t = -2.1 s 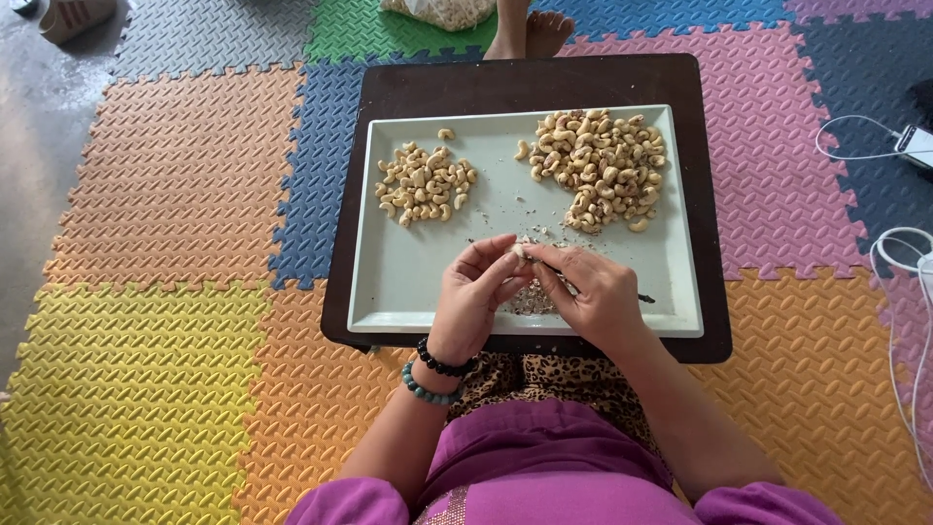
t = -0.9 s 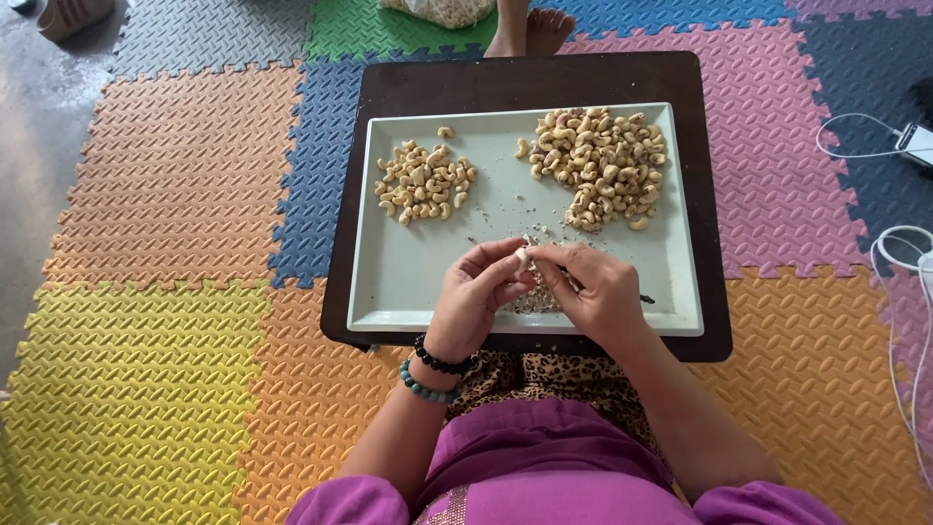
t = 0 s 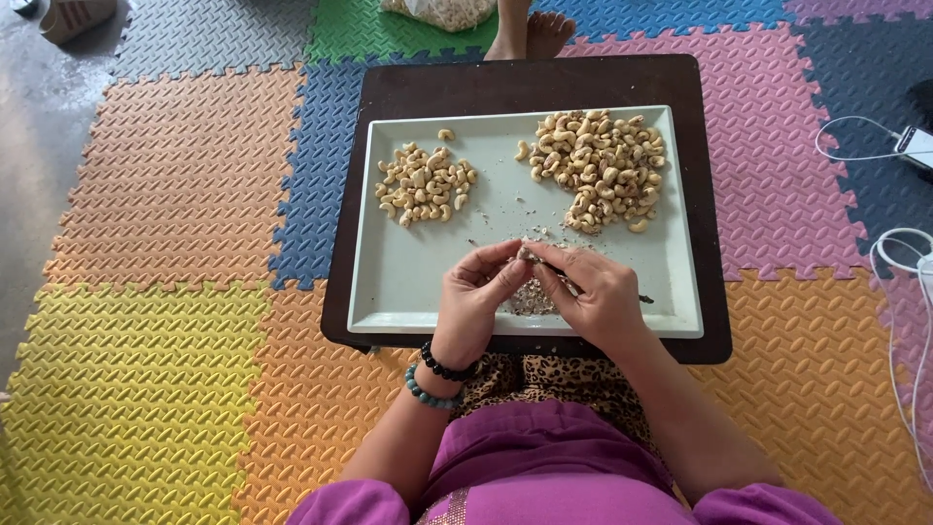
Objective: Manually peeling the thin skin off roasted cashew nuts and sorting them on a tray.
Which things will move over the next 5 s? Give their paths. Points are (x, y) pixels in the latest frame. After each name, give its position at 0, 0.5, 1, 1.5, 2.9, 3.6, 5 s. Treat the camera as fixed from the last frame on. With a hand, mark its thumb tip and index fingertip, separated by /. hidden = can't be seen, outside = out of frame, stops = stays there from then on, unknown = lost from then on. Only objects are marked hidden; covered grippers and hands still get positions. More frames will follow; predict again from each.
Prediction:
left hand: (519, 268)/(515, 247) (521, 267)/(516, 250) (523, 269)/(518, 250) (525, 271)/(521, 254) (517, 271)/(516, 237) (522, 266)/(507, 228) (520, 269)/(519, 244)

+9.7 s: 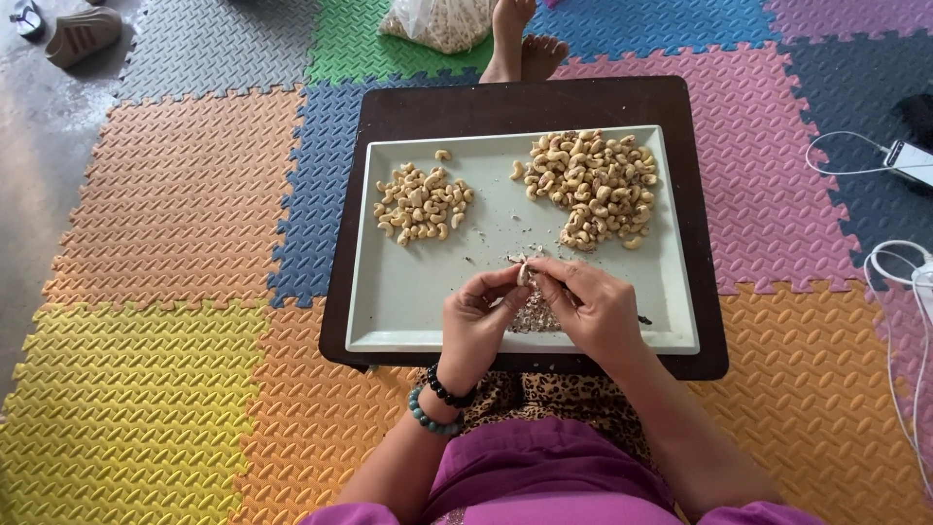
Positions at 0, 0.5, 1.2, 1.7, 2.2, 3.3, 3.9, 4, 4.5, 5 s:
left hand: (527, 293)/(521, 272) (527, 293)/(521, 274) (528, 295)/(520, 275) (525, 288)/(522, 268) (525, 289)/(518, 269) (531, 292)/(523, 270) (522, 279)/(522, 260) (514, 274)/(518, 257) (502, 268)/(510, 256) (518, 282)/(513, 254)

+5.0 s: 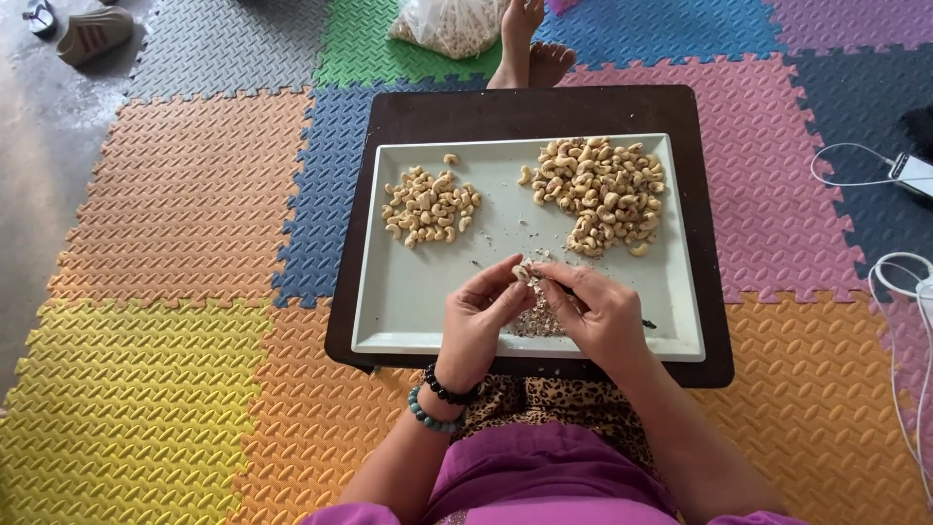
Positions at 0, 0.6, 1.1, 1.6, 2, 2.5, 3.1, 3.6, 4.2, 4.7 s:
cashew nut: (520, 273) (523, 274) (526, 278) (523, 276) (527, 277) (525, 274) (468, 225) (425, 187) stops
cashew nut: (525, 175) (525, 175) (525, 175) (525, 175) (525, 175) (525, 175) (525, 175) (525, 216) (526, 266) (531, 272)
left hand: (522, 286)/(517, 259) (523, 289)/(519, 263) (526, 290)/(523, 265) (525, 291)/(519, 263) (529, 292)/(523, 264) (523, 286)/(525, 265) (452, 206)/(457, 180) (517, 187)/(522, 160) (519, 279)/(520, 259) (529, 287)/(531, 257)

